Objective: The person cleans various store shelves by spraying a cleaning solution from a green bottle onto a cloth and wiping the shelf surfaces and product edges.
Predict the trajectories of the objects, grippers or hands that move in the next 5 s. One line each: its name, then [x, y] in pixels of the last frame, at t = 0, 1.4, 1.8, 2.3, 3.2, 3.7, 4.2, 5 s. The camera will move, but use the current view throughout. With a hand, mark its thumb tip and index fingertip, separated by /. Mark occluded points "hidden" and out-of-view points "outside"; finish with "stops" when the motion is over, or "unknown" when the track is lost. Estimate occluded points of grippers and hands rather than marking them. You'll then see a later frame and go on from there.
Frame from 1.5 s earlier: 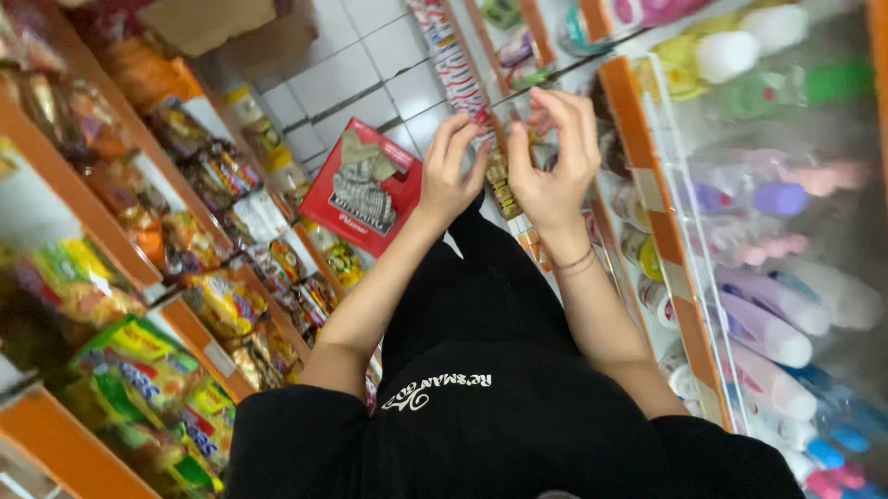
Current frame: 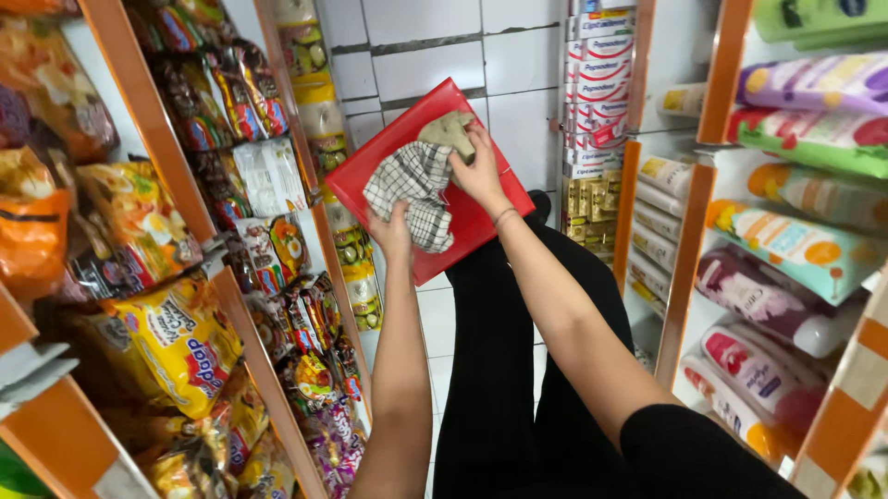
red Bintang plastic crate: [427, 180] [458, 211] [482, 221] [461, 241] [435, 361] stops
black and white checkered cloth: [411, 191] [551, 278] [548, 271] [552, 291] [555, 423] outside outside outside
pale olive green cloth: [448, 134] [580, 250] [579, 246] [587, 269] [590, 386] outside outside outside
left hand: [406, 197]/[384, 186] [440, 257]/[387, 239] [450, 232]/[414, 192] [433, 266]/[390, 234] [532, 410]/[529, 365] outside outside outside
right hand: [448, 146]/[459, 121] [555, 273]/[561, 252] [556, 266]/[562, 247] [558, 286]/[564, 271] [554, 415]/[579, 379] outside outside outside

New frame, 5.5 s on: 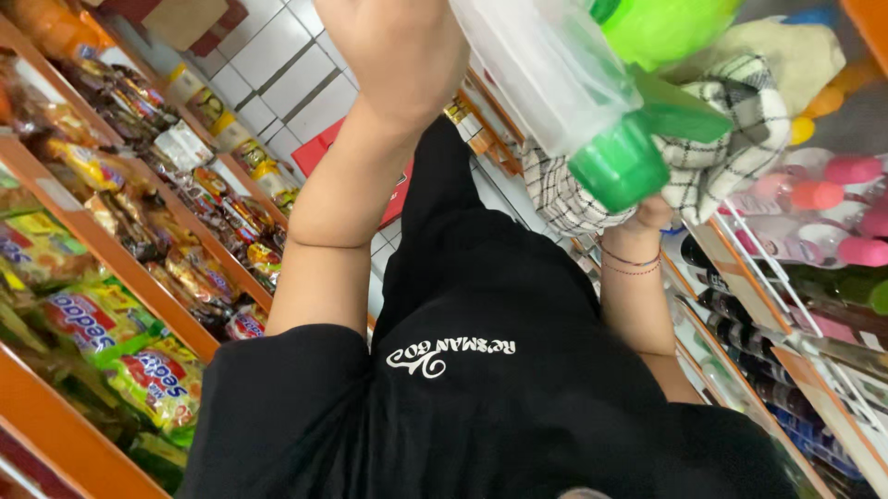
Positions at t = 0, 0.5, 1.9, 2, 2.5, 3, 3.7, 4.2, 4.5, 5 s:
black and white checkered cloth: [652, 155] [460, 149] [446, 2] outside [465, 8] [495, 37] [539, 30] [552, 63] [556, 89] [556, 127]
pale olive green cloth: [784, 58] [489, 44] outside outside outside [538, 1] outside [596, 38] [602, 68] [601, 114]
green spray bottle: [615, 19] [390, 37] outside outside outside outside outside outside outside [592, 28]
right hand: [631, 181]/[639, 117] [473, 149]/[478, 81] outside outside outside [507, 35]/[528, 20] [549, 32]/[578, 12] [562, 69]/[591, 49] [564, 96]/[597, 81] [564, 134]/[593, 128]

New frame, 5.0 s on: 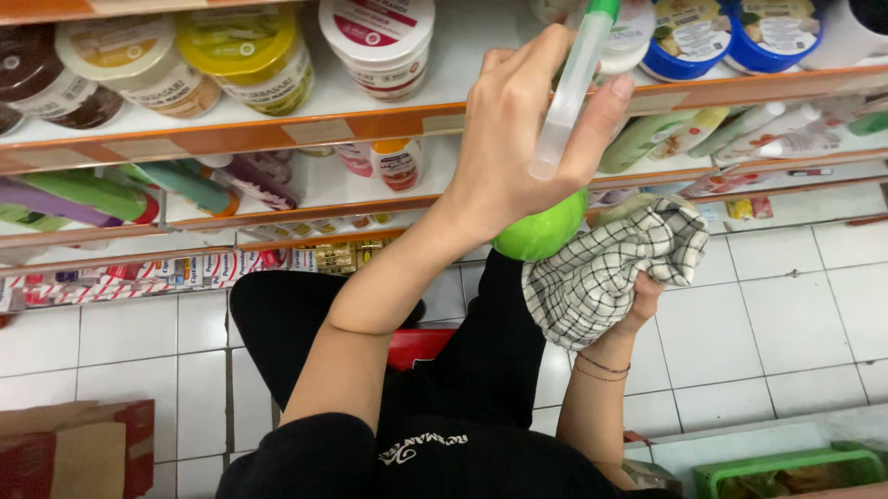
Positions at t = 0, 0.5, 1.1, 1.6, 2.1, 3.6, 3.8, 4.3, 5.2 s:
black and white checkered cloth: [610, 269] [644, 275] [707, 295] [673, 289] [555, 248] [416, 278] [451, 282] [525, 290] [620, 308]
pale olive green cloth: [624, 208] hidden hidden [693, 229] [564, 175] [394, 214] [431, 223] [522, 233] [631, 254]
green spray bottle: [544, 198] [655, 199] [779, 215] [700, 216] [450, 194] [256, 269] [313, 273] [423, 264] [589, 228]
left hand: [629, 87]/[595, 71] [813, 100]/[777, 64] outside [818, 164]/[814, 105] [471, 96]/[445, 66] [206, 211]/[187, 200] [293, 211]/[270, 197] [442, 202]/[423, 177] [672, 173]/[661, 122]
right hand: [639, 272]/[628, 221] [680, 280]/[694, 232] [754, 302]/[760, 262] [713, 288]/[715, 240] [587, 243]/[574, 193] [428, 276]/[416, 218] [465, 278]/[448, 222] [547, 288]/[534, 237] [650, 309]/[647, 267]

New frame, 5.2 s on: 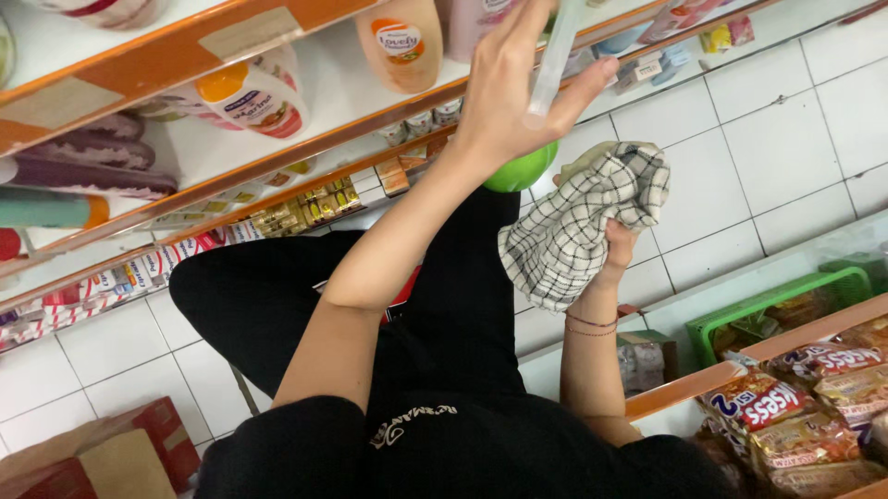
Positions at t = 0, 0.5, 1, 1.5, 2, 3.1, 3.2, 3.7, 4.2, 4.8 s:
black and white checkered cloth: [579, 225] [614, 229] [613, 235] [483, 228] [325, 273] [284, 255] [231, 261] [308, 208] [320, 124] [305, 147]
pale olive green cloth: [584, 161] [613, 170] [610, 177] [488, 160] [347, 195] [369, 191] [347, 187] [456, 217] [471, 221] [414, 225]
green spray bottle: [524, 146] [593, 132] [577, 167] [330, 239] [160, 206] [170, 178] stops
left hand: [607, 59]/outside [691, 47]/outside [627, 129]/[588, 87] [305, 246]/[306, 240] [241, 265]/[219, 252] [283, 266]/[226, 244] [332, 293]/[288, 262] [372, 231]/[362, 202] [377, 133]/[373, 93] [424, 274]/[402, 205]
right hand: [610, 221]/[605, 171] [633, 230]/[632, 184] [635, 231]/[627, 186] [520, 209]/[502, 163] [381, 237]/[377, 186] [334, 221]/[352, 170] [334, 220]/[336, 171] [467, 186]/[442, 162] [485, 213]/[470, 190] [444, 235]/[420, 195]

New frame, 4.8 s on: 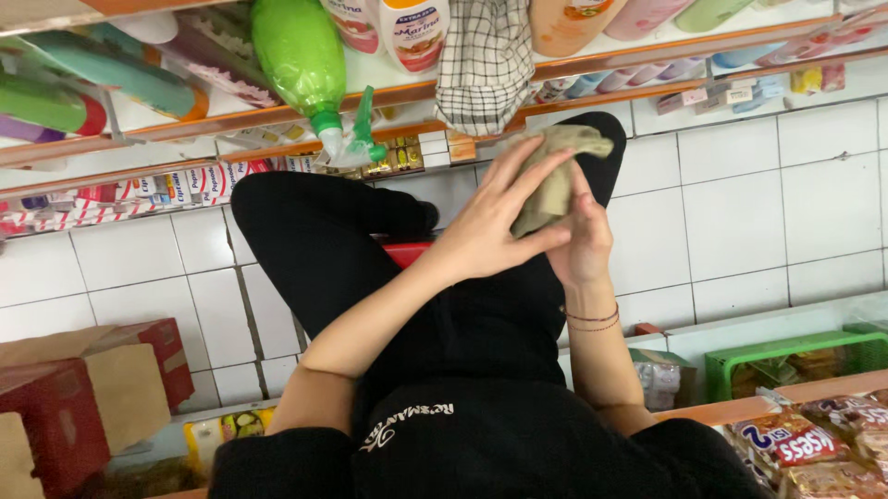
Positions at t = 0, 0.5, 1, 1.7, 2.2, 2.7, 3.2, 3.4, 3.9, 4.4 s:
pale olive green cloth: [555, 176] [483, 187] [473, 215] [477, 213] [417, 269] [432, 190] outside outside outside outside
left hand: [560, 228]/[559, 150] [427, 169]/[446, 138] [455, 174]/[484, 152] [437, 235]/[414, 136] [355, 281]/[425, 214] [407, 195]/[409, 54] outside outside outside outside
right hand: [584, 193]/[555, 150] [527, 184]/[541, 154] [513, 250]/[498, 139] [518, 219]/[500, 154] [490, 173]/[510, 146] [376, 71]/outside outside outside outside outside

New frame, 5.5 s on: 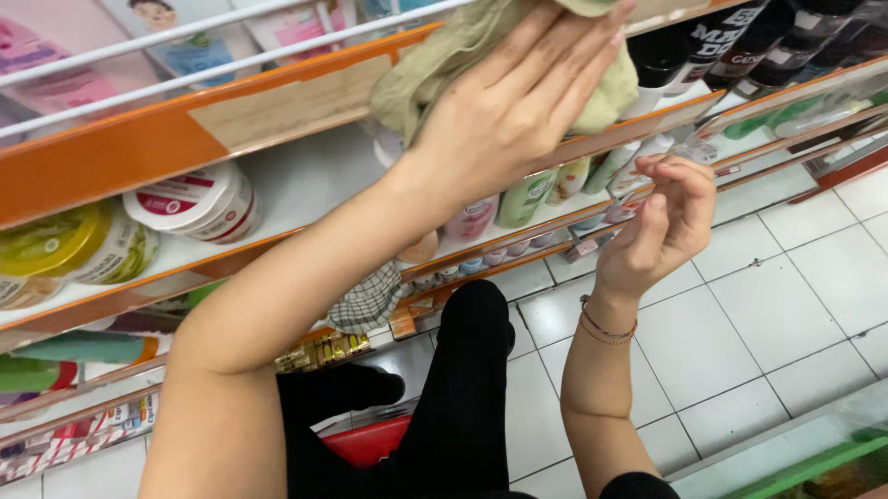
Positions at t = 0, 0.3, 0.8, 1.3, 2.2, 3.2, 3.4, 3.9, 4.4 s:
pale olive green cloth: [502, 72] [589, 55] [689, 34] [672, 46] [520, 91] [6, 286] outside [127, 236] outside
left hand: [548, 108]/[592, 27] [642, 92]/[684, 15] [740, 65]/outside [720, 96]/[743, 51] [552, 122]/[587, 55] [51, 282]/outside outside [170, 243]/[129, 183] outside
right hand: [655, 193]/[659, 171] [681, 185]/[687, 163] [709, 183]/[714, 162] [705, 190]/[714, 170] [679, 186]/[687, 161] [361, 288]/[364, 253] [295, 310]/[295, 271] [188, 350]/[197, 299] [71, 358]/[71, 320]

